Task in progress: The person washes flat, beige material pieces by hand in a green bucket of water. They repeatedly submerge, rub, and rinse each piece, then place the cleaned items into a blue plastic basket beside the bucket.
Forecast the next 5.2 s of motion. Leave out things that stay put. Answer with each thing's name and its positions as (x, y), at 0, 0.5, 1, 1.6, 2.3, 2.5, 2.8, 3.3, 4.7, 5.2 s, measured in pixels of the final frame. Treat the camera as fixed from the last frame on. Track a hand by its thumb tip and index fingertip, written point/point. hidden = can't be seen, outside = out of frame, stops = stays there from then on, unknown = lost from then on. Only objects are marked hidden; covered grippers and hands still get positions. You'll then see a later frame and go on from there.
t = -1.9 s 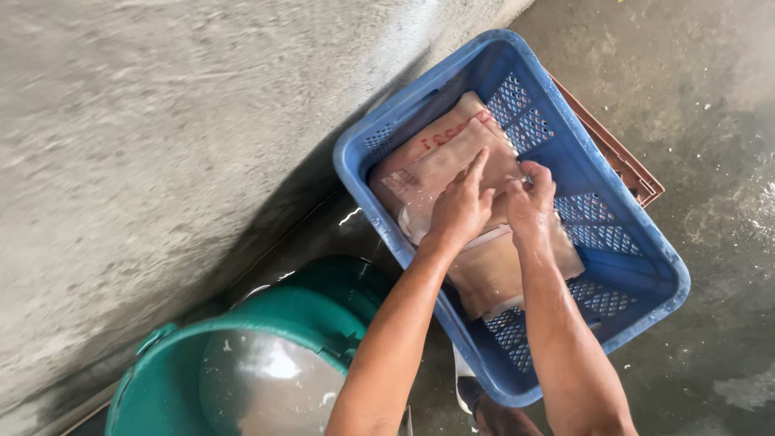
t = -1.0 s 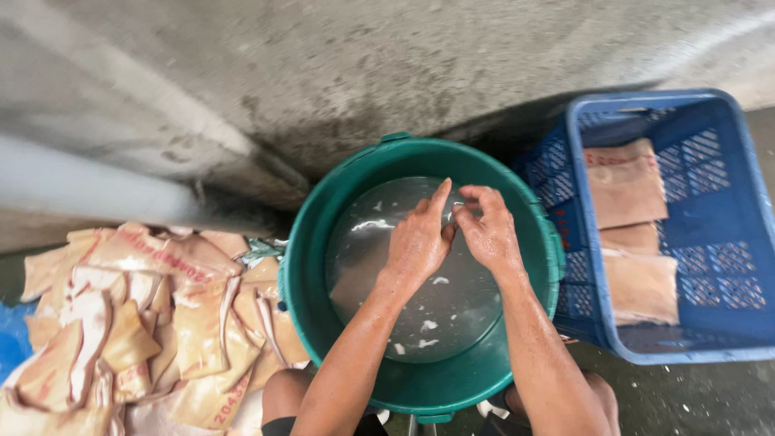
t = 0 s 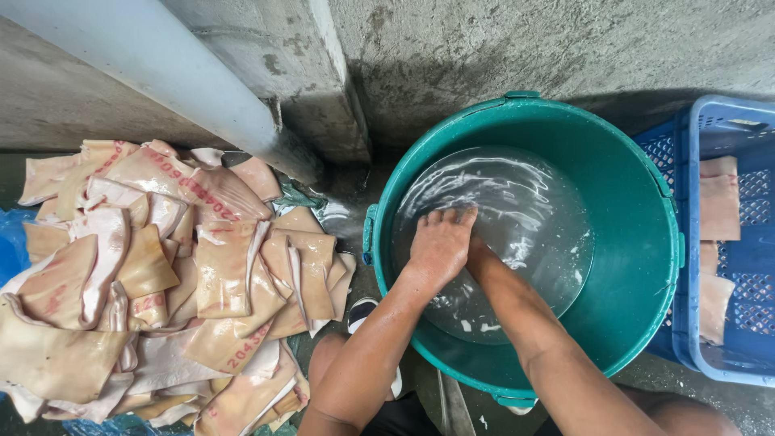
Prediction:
beige pork skin piece with two joined flaps: hidden hidden (479, 235) (511, 213) (519, 193) (517, 193) (599, 125) (511, 169) (506, 234) (493, 251)
left hand: (458, 237)/(470, 204) (459, 234)/(464, 195) (482, 261)/(463, 205) (483, 206)/(469, 208) (475, 265)/(480, 215) (490, 265)/(496, 239) (517, 260)/(513, 210) (501, 221)/(488, 190) (486, 222)/(500, 223) (484, 231)/(485, 220)
right hand: (437, 235)/(434, 222) (429, 234)/(423, 220) (509, 249)/(510, 233) (531, 232)/(532, 195) (553, 251)/(579, 229) (547, 238)/(575, 208) (621, 155)/(631, 89) (528, 222)/(562, 168) (518, 286)/(509, 268) (522, 277)/(536, 238)

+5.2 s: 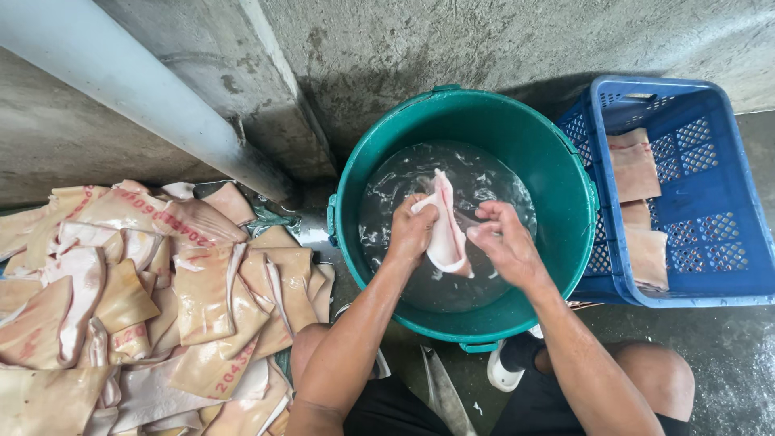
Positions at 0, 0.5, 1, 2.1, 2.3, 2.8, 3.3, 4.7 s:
beige pork skin piece with two joined flaps: (446, 228) (449, 201) (439, 215) (463, 213) (456, 194) (466, 187) (459, 218) (429, 206)
left hand: (435, 211)/(435, 202) (446, 219)/(448, 212) (423, 198)/(424, 200) (408, 223)/(408, 204) (403, 204)/(359, 187) (459, 189)/(458, 184) (405, 155)/(399, 146) (430, 207)/(399, 213)
right hand: (469, 240)/(476, 207) (452, 236)/(454, 213) (455, 207)/(458, 201) (505, 215)/(489, 202) (499, 206)/(485, 188) (490, 219)/(479, 201) (534, 291)/(523, 252) (453, 202)/(458, 205)

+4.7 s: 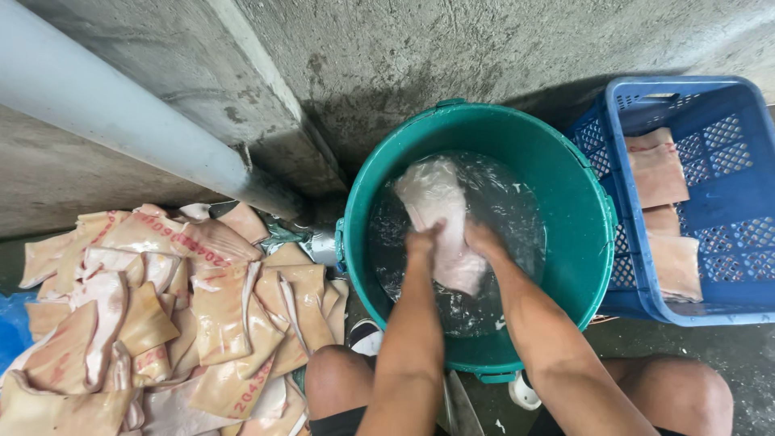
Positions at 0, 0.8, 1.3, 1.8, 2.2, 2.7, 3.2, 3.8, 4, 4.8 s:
beige pork skin piece with two joined flaps: (442, 220) (441, 236) (443, 222) (444, 237) (447, 232) (451, 237) (447, 232) (453, 244) (452, 245) (454, 237)
left hand: (443, 222)/(412, 228) (421, 214)/(428, 220) (435, 188)/(452, 184) (466, 247)/(447, 251) (443, 226)/(425, 218) (465, 230)/(453, 238) (452, 225)/(443, 226) (451, 232)/(453, 230) (440, 233)/(440, 237) (448, 215)/(454, 216)
right hand: (467, 216)/(473, 218) (427, 238)/(436, 208) (447, 226)/(446, 205) (473, 242)/(473, 235) (452, 219)/(459, 207) (467, 218)/(453, 230) (459, 215)/(485, 213) (456, 228)/(462, 224) (454, 240)/(454, 231) (451, 202)/(458, 197)

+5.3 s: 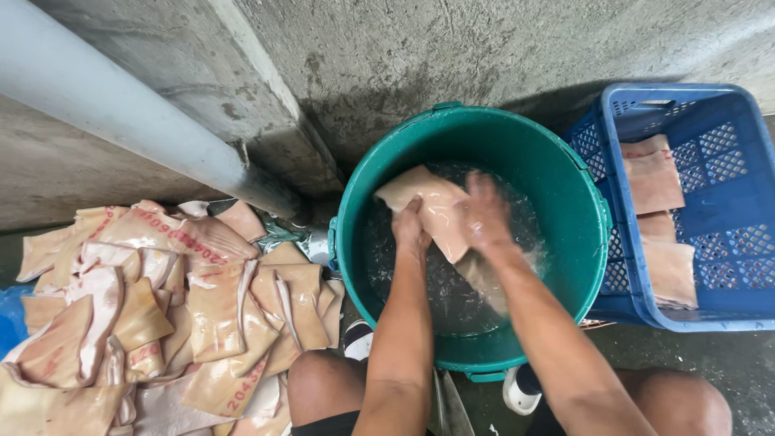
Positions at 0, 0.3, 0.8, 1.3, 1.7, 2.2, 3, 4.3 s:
beige pork skin piece with two joined flaps: (442, 220) (435, 228) (442, 212) (365, 182) (320, 237) (345, 232) (352, 242) (352, 242)
left hand: (418, 198)/(411, 191) (413, 205)/(404, 196) (443, 205)/(448, 211) (370, 201)/(380, 191) (316, 238)/(324, 236) (354, 246)/(343, 260) (451, 245)/(458, 230) (450, 243)/(448, 227)
right hand: (451, 205)/(467, 174) (448, 237)/(469, 221) (455, 201)/(461, 196) (385, 160)/(386, 158) (310, 212)/(313, 203) (403, 192)/(404, 187) (460, 272)/(478, 266) (441, 264)/(451, 266)

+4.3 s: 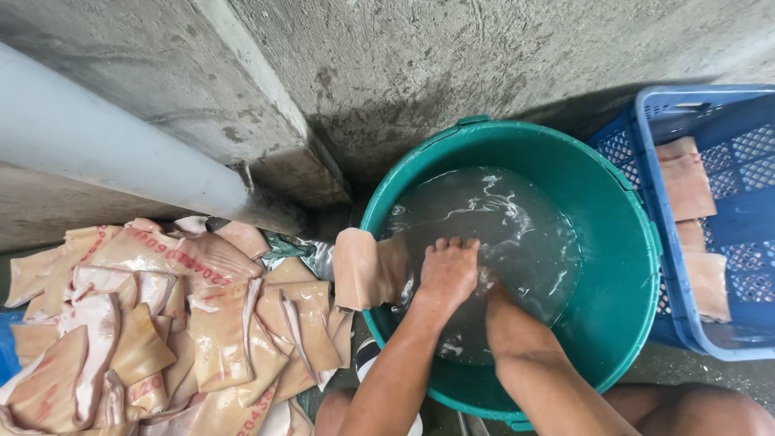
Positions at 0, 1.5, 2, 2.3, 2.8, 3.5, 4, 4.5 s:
long pork skin piece with red mark: hidden (496, 299) (470, 289) (487, 259) (468, 250) (493, 236) (434, 232) (448, 243)
folded beige pork skin piece: hidden (530, 317) (505, 314) (511, 320) (510, 278) (497, 314) (540, 308) hidden
left hand: (475, 265)/(471, 247) (520, 247)/(503, 223) (490, 240)/(465, 228) (496, 265)/(486, 251) (460, 253)/(462, 243) (486, 246)/(474, 231) (432, 213)/(425, 206) (420, 223)/(419, 208)
right hand: (456, 276)/(465, 277) (526, 341)/(525, 330) (498, 348)/(494, 334) (512, 299)/(551, 251) (510, 244)/(510, 235) (512, 278)/(508, 264) (583, 292)/(583, 277) (498, 237)/(476, 247)

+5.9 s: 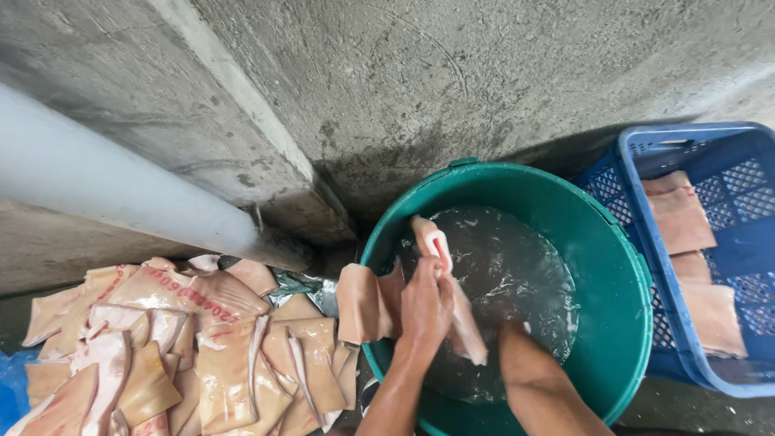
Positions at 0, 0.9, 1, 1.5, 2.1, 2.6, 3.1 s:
long pork skin piece with red mark: (448, 285) (496, 272) (497, 269) (479, 300) (476, 288) (477, 272) (480, 284)
left hand: (443, 275)/(438, 261) (492, 297)/(476, 241) (471, 282)/(473, 250) (473, 291)/(454, 287) (459, 308)/(462, 289) (442, 249)/(464, 256) (458, 267)/(440, 270)
right hand: (472, 302)/(476, 303) (513, 271)/(493, 251) (521, 268)/(500, 247) (521, 249)/(525, 234) (450, 277)/(459, 258) (471, 259)/(462, 249) (511, 266)/(523, 262)

